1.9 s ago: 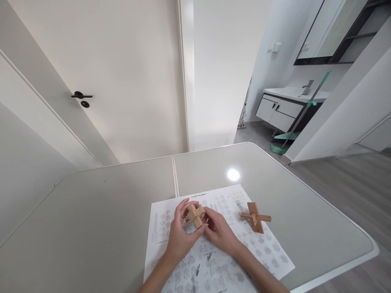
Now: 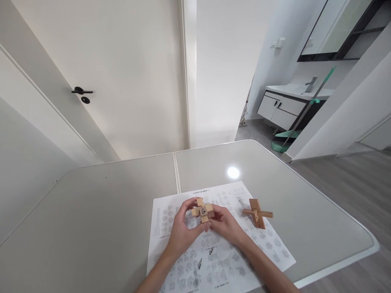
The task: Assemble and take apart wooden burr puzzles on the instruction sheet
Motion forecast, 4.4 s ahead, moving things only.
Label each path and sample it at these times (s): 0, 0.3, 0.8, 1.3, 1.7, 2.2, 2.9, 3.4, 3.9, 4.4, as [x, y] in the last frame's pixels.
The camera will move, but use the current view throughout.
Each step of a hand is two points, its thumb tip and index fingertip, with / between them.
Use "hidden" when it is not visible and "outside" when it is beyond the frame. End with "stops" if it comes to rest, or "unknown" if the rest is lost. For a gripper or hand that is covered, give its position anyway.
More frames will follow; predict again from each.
light wooden burr puzzle: [202, 210] [203, 209] [199, 206] [185, 199] [193, 204] [201, 210] [202, 213] [200, 214] [199, 214] [209, 221]
left hand: [207, 221]/[199, 200] [208, 220]/[200, 198] [201, 214]/[196, 195] [178, 199]/[190, 195] [192, 207]/[197, 199] [205, 218]/[196, 200] [206, 221]/[199, 201] [205, 218]/[198, 203] [203, 222]/[198, 205] [212, 242]/[206, 215]
right hand: [204, 220]/[201, 220] [203, 217]/[203, 220] [206, 213]/[199, 211] [202, 210]/[208, 219] [201, 213]/[202, 218] [207, 214]/[205, 217] [208, 208]/[207, 211] [209, 211]/[202, 211] [226, 201]/[217, 199] [220, 211]/[213, 214]

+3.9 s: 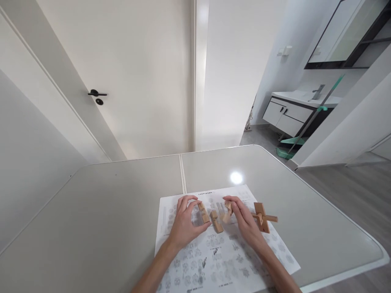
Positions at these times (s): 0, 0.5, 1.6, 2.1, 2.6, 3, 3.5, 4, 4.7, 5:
light wooden burr puzzle: [204, 212] [212, 220] [164, 211] [160, 211] stops
brown notched wooden puzzle slat: [264, 217] [264, 217] [264, 217] [264, 217] [251, 212] [200, 208] [199, 214] stops
brown wooden puzzle slat with C-shaped notch: [261, 217] [261, 217] [261, 217] [261, 217] [254, 212] [204, 209] [202, 213] stops
brown wooden puzzle slat with closed slot: [261, 219] [261, 219] [261, 219] [261, 219] [253, 213] [205, 211] stops
left hand: [207, 220]/[203, 204] [215, 239]/[211, 213] [172, 215]/[166, 203] [167, 210]/[160, 197] [206, 222]/[208, 220] [207, 224]/[195, 197] [208, 228]/[199, 198] [211, 228]/[199, 197] [209, 231]/[199, 197] [211, 232]/[199, 197]
right hand: [230, 200]/[222, 198] [224, 211]/[217, 213] [260, 247]/[250, 240] [284, 219]/[283, 214] [257, 209]/[259, 215] [211, 206]/[210, 208] [208, 207]/[205, 210] [209, 203]/[204, 209] [209, 203]/[208, 209] [208, 204]/[207, 210]

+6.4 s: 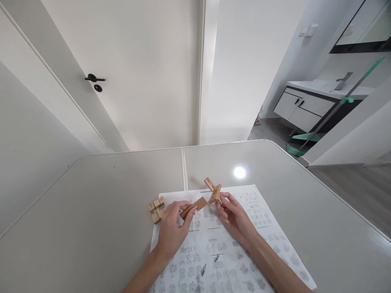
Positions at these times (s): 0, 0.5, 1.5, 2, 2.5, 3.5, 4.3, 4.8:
brown notched wooden puzzle slat: [213, 189] [209, 192] [204, 217] [205, 216] [205, 215] [205, 218] [203, 218] [184, 202]
brown wooden puzzle slat with closed slot: [215, 195] [212, 198] [205, 220] [216, 220] [219, 219] [223, 223] [223, 225] [217, 215]
left hand: [193, 210]/[191, 208] [191, 212]/[191, 211] [192, 210]/[197, 212] [193, 210]/[198, 211] [194, 212]/[199, 213] [195, 213]/[197, 216] [193, 212]/[195, 214] [181, 207]/[177, 210]
right hand: [222, 197]/[221, 199] [221, 199]/[219, 202] [216, 218]/[202, 203] [219, 216]/[213, 209] [221, 209]/[215, 206] [224, 214]/[219, 211] [224, 213]/[215, 209] [218, 204]/[214, 203]

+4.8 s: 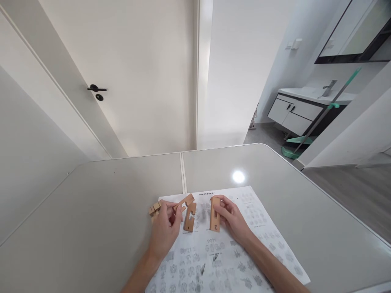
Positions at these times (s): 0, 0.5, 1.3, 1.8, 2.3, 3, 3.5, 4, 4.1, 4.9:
light wooden burr puzzle: [156, 210] [156, 210] [160, 217] [156, 221] [154, 225] [160, 217] [162, 213] [162, 217] [160, 217] [156, 219]
brown notched wooden puzzle slat: [184, 203] [182, 215] [182, 217] [169, 213] [167, 213] [170, 213] [171, 211] [168, 210] stops
brown wooden puzzle slat with C-shaped notch: [190, 216] [190, 216] [190, 218] [175, 210] [173, 209] [175, 209] [176, 206] stops
brown wooden puzzle slat with closed slot: [215, 214] [205, 218] [198, 218] [180, 205] [179, 204] [181, 203] stops
left hand: [181, 208]/[177, 210] [183, 221]/[178, 223] [167, 219]/[164, 200] [164, 226]/[165, 203] [169, 224]/[163, 203] [180, 218]/[175, 197] [183, 213]/[179, 195] [172, 224]/[166, 199] [169, 224]/[162, 200] [162, 222]/[156, 210]
right hand: [215, 204]/[212, 203] [203, 213]/[203, 206] [192, 238]/[191, 210] [179, 222]/[172, 203] [180, 214]/[171, 194] [231, 203]/[226, 200] stops

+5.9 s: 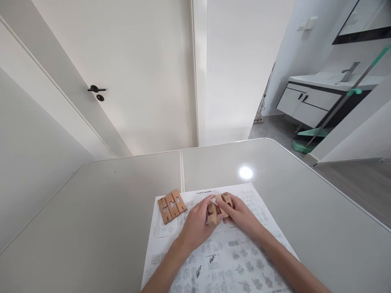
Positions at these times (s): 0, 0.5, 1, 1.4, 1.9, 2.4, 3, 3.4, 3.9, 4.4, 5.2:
light wooden burr puzzle: [219, 208] [213, 202] [213, 203] [206, 193] [211, 198] [211, 201] [212, 207] [213, 209] [213, 214] [212, 207] [201, 195]
left hand: [222, 216]/[218, 198] [207, 203]/[208, 200] [207, 197]/[209, 205] [205, 197]/[209, 198] [216, 207]/[211, 190] [219, 212]/[212, 194] [223, 219]/[217, 198] [213, 206]/[218, 200] [211, 205]/[219, 205] [220, 217]/[219, 203] [211, 202]/[202, 188]
right hand: [218, 199]/[225, 209] [217, 203]/[219, 205] [216, 208]/[218, 206] [230, 188]/[226, 195] [222, 198]/[219, 198] [224, 199]/[218, 206] [218, 206]/[222, 209] [218, 203]/[223, 208] [218, 206]/[227, 214] [218, 202]/[225, 211] [220, 199]/[219, 201]

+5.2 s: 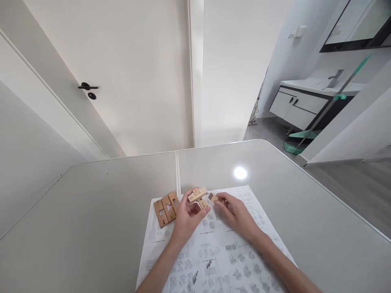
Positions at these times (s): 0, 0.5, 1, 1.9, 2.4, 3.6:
light wooden burr puzzle: [199, 198] [206, 202] [210, 206] [213, 213] [225, 194] [238, 193]
left hand: [209, 205]/[199, 190] [215, 213]/[204, 193] [214, 219]/[211, 197] [220, 225]/[216, 201] [219, 218]/[210, 193] [178, 217]/[168, 195]
right hand: [218, 201]/[216, 204] [219, 206]/[218, 206] [219, 209]/[217, 206] [218, 203]/[223, 218] [231, 187]/[233, 199] [221, 203]/[219, 204]

